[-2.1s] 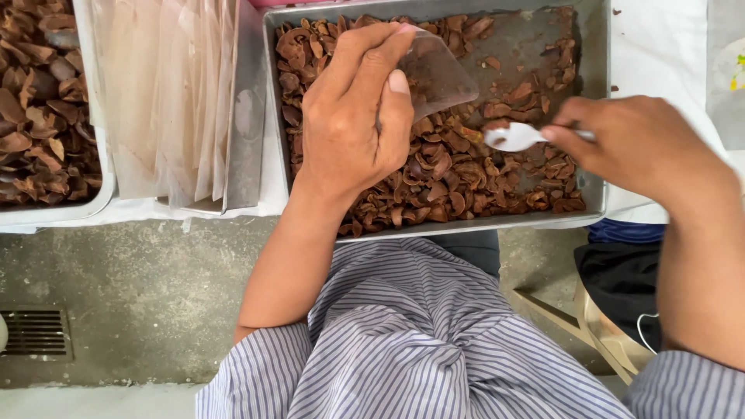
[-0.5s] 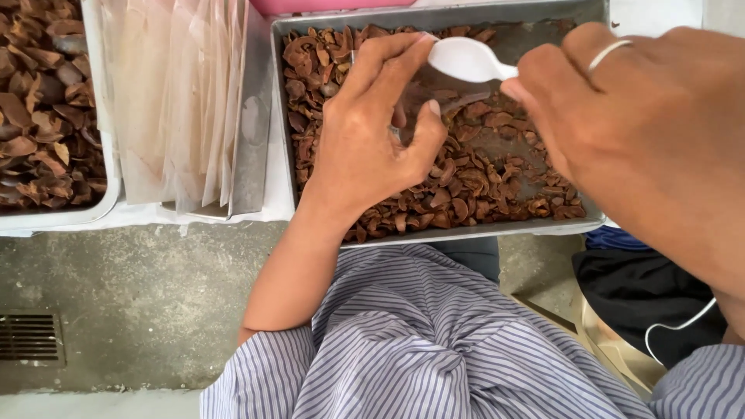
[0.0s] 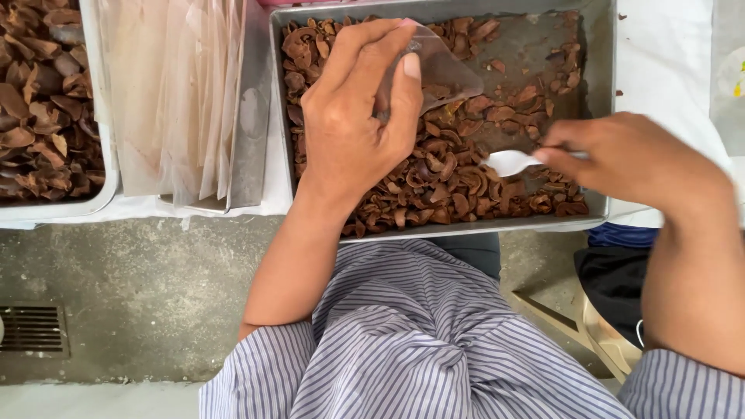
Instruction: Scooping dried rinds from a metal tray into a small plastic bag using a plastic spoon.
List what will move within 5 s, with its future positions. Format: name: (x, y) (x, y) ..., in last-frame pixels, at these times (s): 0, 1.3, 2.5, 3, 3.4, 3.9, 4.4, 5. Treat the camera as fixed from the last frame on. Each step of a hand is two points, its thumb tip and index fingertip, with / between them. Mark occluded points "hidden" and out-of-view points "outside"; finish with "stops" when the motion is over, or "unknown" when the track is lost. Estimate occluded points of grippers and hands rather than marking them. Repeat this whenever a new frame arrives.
white plastic spoon: (530, 161) (489, 72) (442, 117) (467, 131) (580, 92) (613, 53) (475, 154) (452, 148)
small clear plastic bag: (435, 70) (438, 84) (397, 65) (417, 60) (440, 67) (426, 66) (415, 65) (416, 67)
left hand: (409, 58)/(411, 28) (425, 90)/(428, 39) (349, 60)/(371, 2) (380, 82)/outside (414, 99)/(438, 7) (403, 90)/outside (386, 72)/outside (386, 77)/(403, 4)
right hand: (538, 158)/(547, 167) (507, 72)/(549, 72) (455, 123)/(459, 120) (485, 127)/(482, 130) (598, 88)/(595, 94) (627, 73)/(647, 54) (483, 155)/(486, 158) (462, 153)/(461, 149)

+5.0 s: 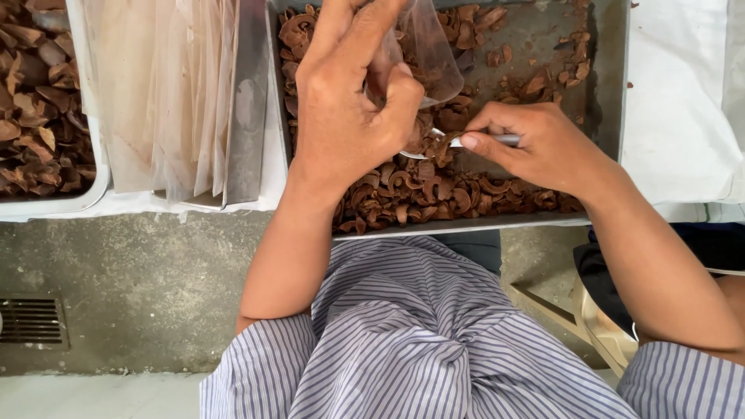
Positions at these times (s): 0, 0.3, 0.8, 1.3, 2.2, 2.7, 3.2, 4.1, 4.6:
white plastic spoon: (458, 142) (528, 136) (501, 38) (618, 43) (441, 122) (588, 79) (525, 98) (457, 119) (437, 101)
small clear plastic bag: (424, 56) (430, 57) (427, 56) (436, 56) (434, 56) (445, 58) (440, 59) (412, 57) (400, 61)
left hand: (391, 67)/outside (402, 70)/outside (415, 86)/outside (410, 77)/outside (408, 80)/outside (422, 87)/outside (417, 86)/outside (360, 60)/(389, 36) (349, 59)/(377, 39)
right hand: (468, 147)/(467, 143) (546, 140)/(538, 132) (507, 39)/(562, 42) (614, 47)/(662, 55) (456, 128)/(449, 119) (602, 89)/(593, 81) unknown

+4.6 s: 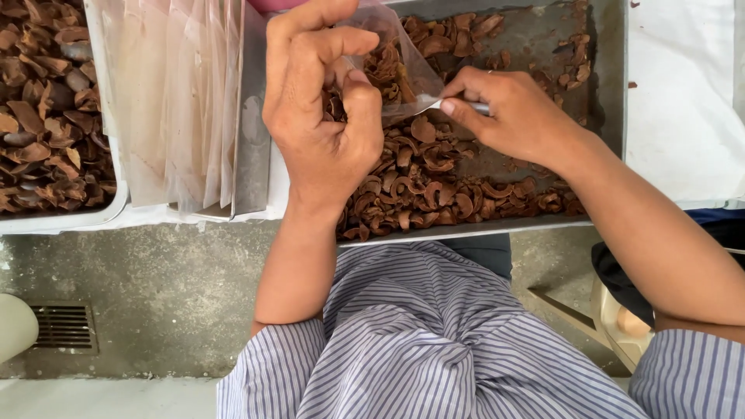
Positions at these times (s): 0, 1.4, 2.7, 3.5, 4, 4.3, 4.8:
white plastic spoon: (439, 104) (578, 41) (489, 72) (479, 48) (566, 100) (443, 114) (467, 110)
small clear plastic bag: (393, 68) (392, 73) (394, 94) (413, 90) (392, 79) stops
left hand: (344, 68)/(369, 48) (338, 76)/(350, 78) (326, 82)/(336, 90) (356, 75)/(369, 71) (335, 74)/(345, 76) stops
right hand: (447, 109)/(446, 101) (586, 42)/(611, 33) (507, 81)/(499, 67) (519, 42)/(531, 47) (578, 99)/(585, 92) (458, 118)/(448, 112) (485, 112)/(474, 112)

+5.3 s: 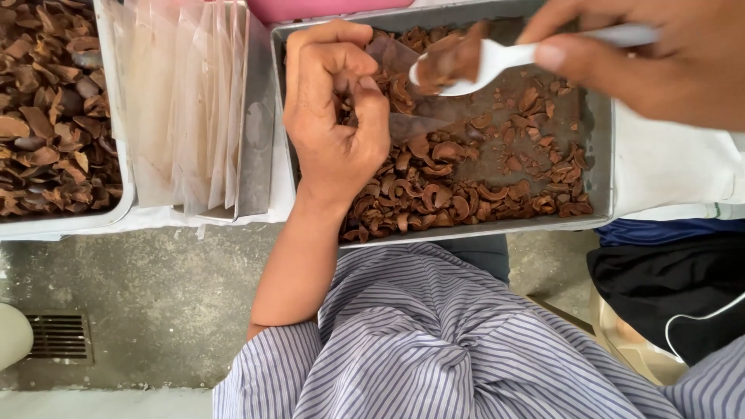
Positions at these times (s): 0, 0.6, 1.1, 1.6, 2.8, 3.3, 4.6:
white plastic spoon: (521, 55) (549, 62) (417, 100) (507, 62) (448, 139) (448, 107) (444, 112)
small clear plastic bag: (403, 91) (400, 89) (395, 97) (402, 107) (383, 95) (370, 90) (388, 95)
left hand: (354, 80)/(367, 75) (346, 85)/(357, 82) (345, 90)/(356, 87) (346, 93)/(356, 91) (324, 81)/(335, 76) (313, 84)/(320, 84) (329, 82)/(340, 81)
right hand: (546, 51)/(528, 44) (564, 58)/(575, 52) (426, 105)/(421, 100) (523, 70)/(516, 60) (462, 143)/(459, 142) (467, 108)/(461, 106) (457, 119)/(457, 114)

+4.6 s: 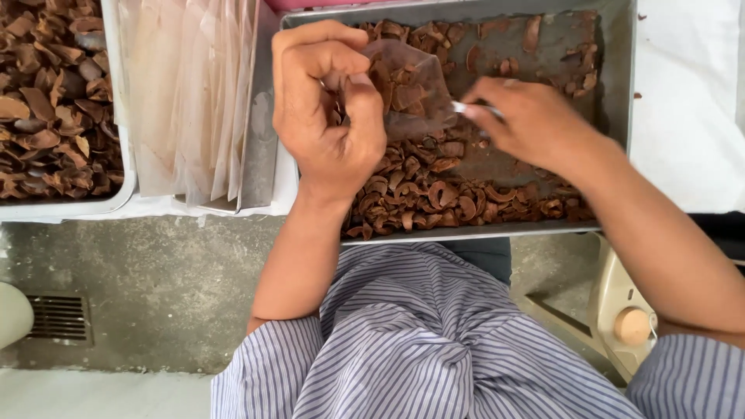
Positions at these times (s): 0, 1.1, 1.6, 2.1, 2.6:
white plastic spoon: (460, 108) (519, 33) (512, 112) (515, 119) (515, 119)
small clear plastic bag: (407, 88) (406, 85) (411, 103) (431, 156) (456, 86)
left hand: (346, 73)/(358, 72) (349, 69)/(361, 63) (355, 68)/(357, 66) (384, 101)/(374, 83) (364, 167)/(374, 124)
right hand: (470, 116)/(470, 111) (549, 33)/(567, 33) (503, 128)/(514, 73) (423, 192)/(426, 120) (390, 155)/(440, 66)

